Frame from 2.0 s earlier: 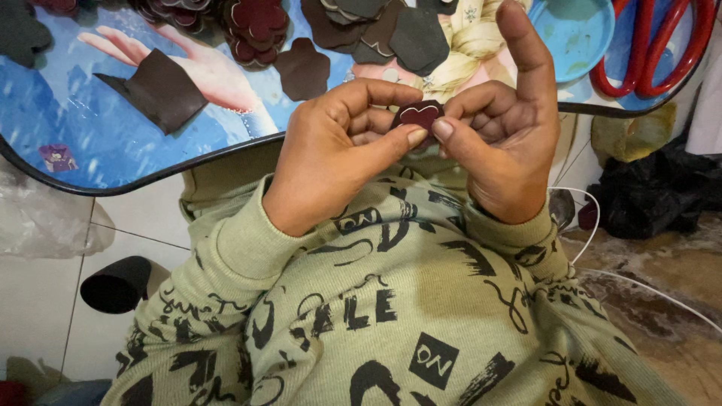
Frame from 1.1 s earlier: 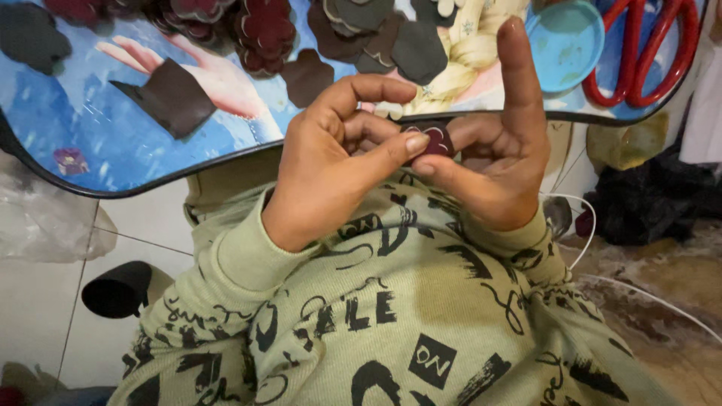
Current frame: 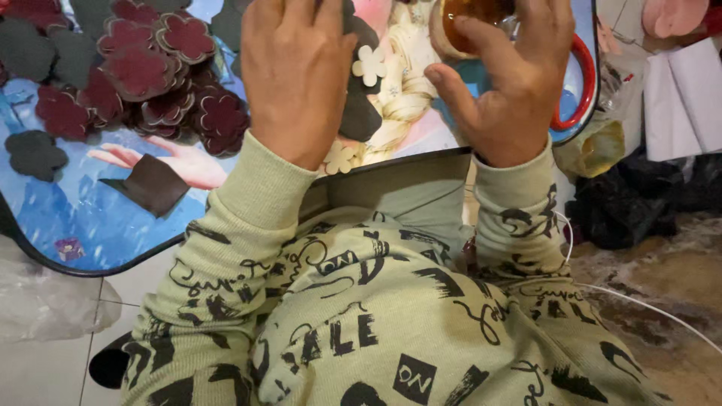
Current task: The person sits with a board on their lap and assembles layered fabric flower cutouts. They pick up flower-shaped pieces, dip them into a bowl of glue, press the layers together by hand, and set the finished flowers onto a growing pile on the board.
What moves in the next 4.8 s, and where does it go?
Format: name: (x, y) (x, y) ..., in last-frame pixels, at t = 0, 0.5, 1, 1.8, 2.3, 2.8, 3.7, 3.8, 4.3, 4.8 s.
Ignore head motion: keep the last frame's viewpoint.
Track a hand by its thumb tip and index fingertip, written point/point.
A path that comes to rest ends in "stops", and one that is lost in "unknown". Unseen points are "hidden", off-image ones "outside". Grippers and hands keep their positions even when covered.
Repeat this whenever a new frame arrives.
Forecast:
maroon flower cutout with white back: (369, 64) (369, 64) (370, 64) (379, 148) (379, 151) (382, 161) (384, 152) (377, 146) (332, 95) (324, 89)
left hand: (348, 45)/(341, 3) (354, 53)/(353, 18) (368, 76)/(361, 65) (353, 161)/(347, 97) (352, 166)/(337, 91) (347, 172)/(331, 95) (271, 84)/(250, 62) (272, 82)/(256, 67) (260, 80)/(253, 72) (243, 78)/(240, 67)
right hand: (424, 66)/(465, 27) (434, 73)/(475, 34) (425, 115)/(456, 86) (394, 164)/(378, 149) (393, 168)/(374, 153) (404, 164)/(420, 127) (388, 157)/(409, 115) (382, 152)/(401, 109) (344, 96)/(326, 55) (332, 82)/(310, 55)

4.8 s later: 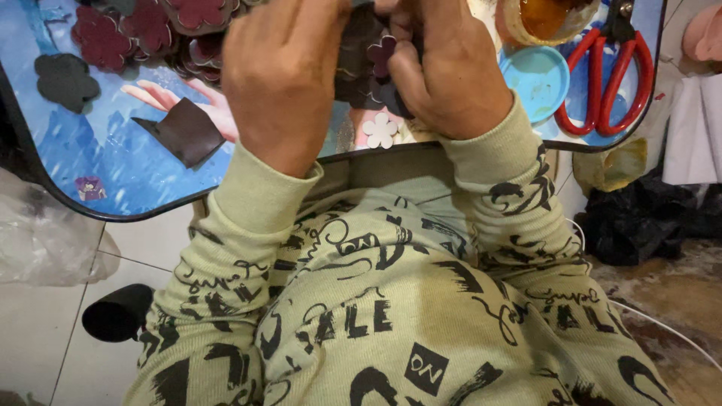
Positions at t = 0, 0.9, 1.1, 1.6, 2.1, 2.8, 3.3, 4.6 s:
maroon flower cutout with white back: (384, 54) (374, 95) (375, 95) (385, 95) (403, 148) (390, 138) (387, 135) (397, 149)
dark brown flower backing: hidden hidden hidden hidden (372, 140) (377, 136) (376, 133) (389, 148)
left hand: (330, 17)/(334, 2) (320, 62)/(324, 47) (314, 56)/(312, 60) (283, 22)/(274, 15) (360, 142)/(345, 77) (352, 137)/(339, 79) (374, 154)/(335, 73) (381, 161)/(354, 84)
right hand: (410, 42)/(400, 4) (399, 86)/(398, 16) (396, 85)/(398, 12) (405, 85)/outside (418, 148)/(460, 67) (401, 142)/(461, 68) (399, 140)/(457, 67) (407, 147)/(449, 72)

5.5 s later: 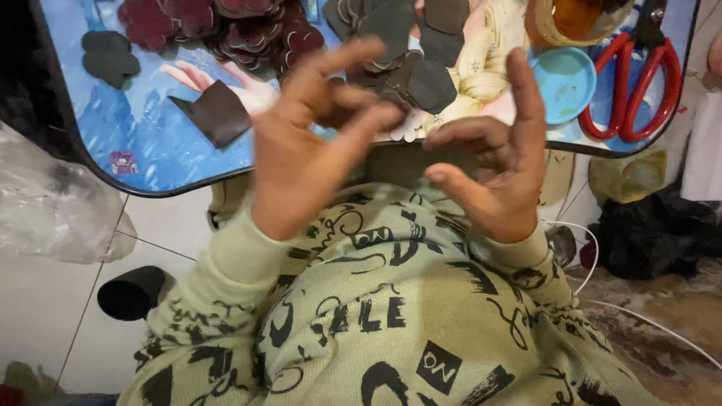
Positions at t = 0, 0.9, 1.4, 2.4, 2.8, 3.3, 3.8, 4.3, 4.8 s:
maroon flower cutout with white back: (389, 109) outside stops
maroon flower cutout with white back: hidden hidden hidden outside outside outside outside (443, 7) outside
left hand: (387, 115)/(368, 51) outside outside outside outside outside (418, 7)/outside (428, 17)/outside outside
right hand: (433, 161)/(523, 65) (557, 36)/outside (584, 30)/outside (593, 23)/outside (586, 33)/(597, 23) (465, 31)/outside (481, 28)/outside (481, 44)/outside (538, 17)/outside

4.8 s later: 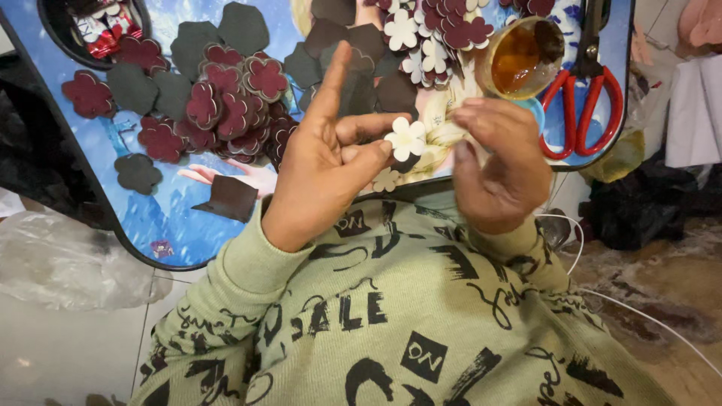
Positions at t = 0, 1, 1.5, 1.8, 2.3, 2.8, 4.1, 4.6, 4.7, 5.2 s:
maroon flower cutout with white back: (406, 139) (472, 118) (424, 142) (420, 140) (429, 152) (411, 145) (396, 141) (395, 141) (395, 139) (397, 133)
dark brown flower backing: hidden hidden hidden hidden hidden (367, 69) (391, 137) (393, 136) (393, 135) (394, 129)
left hand: (383, 147)/(336, 52) (419, 116)/(409, 97) (406, 109)/(404, 105) (405, 72)/(394, 76) (405, 90)/(392, 82) (361, 60)/(359, 59) (363, 118)/(342, 48) (383, 137)/(336, 47) stops
right hand: (461, 142)/(475, 121) (491, 124)/(543, 87) (444, 136)/(459, 91) (441, 132)/(456, 80) (457, 143)/(499, 85) (430, 137)/(459, 69) (416, 136)/(457, 49) (414, 140)/(453, 56) (421, 120)/(467, 37) (434, 129)/(463, 60)

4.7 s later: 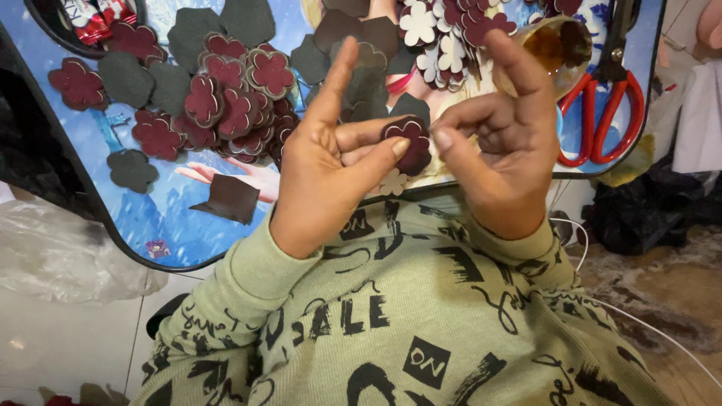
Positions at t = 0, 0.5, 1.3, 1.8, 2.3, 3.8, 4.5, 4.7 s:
maroon flower cutout with white back: (408, 145) (410, 138) (417, 149) (324, 104) hidden (235, 112) stops
dark brown flower backing: (406, 141) (406, 133) (416, 145) (323, 100) hidden (235, 116) stops
maroon flower cutout with white back: hidden hidden hidden hidden hidden (421, 158) (393, 155) (392, 152)
left hand: (396, 146)/(343, 44) (400, 145)/(347, 44) (413, 152)/(364, 45) (333, 106)/(281, 19) (406, 70)/(417, 16) (408, 167)/(407, 101) (372, 161)/(364, 77) (376, 154)/(361, 76)
right hand: (442, 131)/(500, 42) (454, 138)/(488, 64) (437, 143)/(482, 50) (540, 101)/(594, 57) (518, 99)/(556, 61) (456, 176)/(438, 163) (420, 169)/(399, 155) (433, 162)/(414, 149)

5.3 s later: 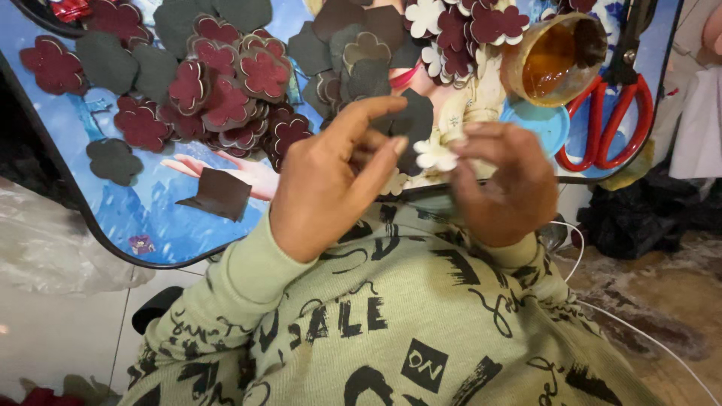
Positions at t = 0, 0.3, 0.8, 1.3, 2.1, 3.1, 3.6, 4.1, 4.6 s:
maroon flower cutout with white back: (437, 152) (490, 134) (487, 144) (433, 151) (413, 168) (419, 152) stops
dark brown flower backing: hidden hidden (439, 116) (419, 146) (409, 164) (416, 148) (417, 150) (415, 147) (423, 153)
left hand: (396, 151)/(393, 108) (427, 154)/(425, 130) (428, 124)/(429, 106) (400, 135)/(429, 126) (390, 137)/(418, 155) (406, 154)/(411, 111) (411, 158)/(406, 102) (413, 158)/(412, 106) (406, 154)/(397, 83)
right hand: (460, 155)/(486, 127) (504, 140)/(585, 107) (509, 141)/(593, 91) (464, 149)/(519, 74) (429, 162)/(462, 79) (438, 154)/(477, 75) (439, 152)/(477, 73) (437, 154)/(477, 74) (433, 169)/(485, 73)

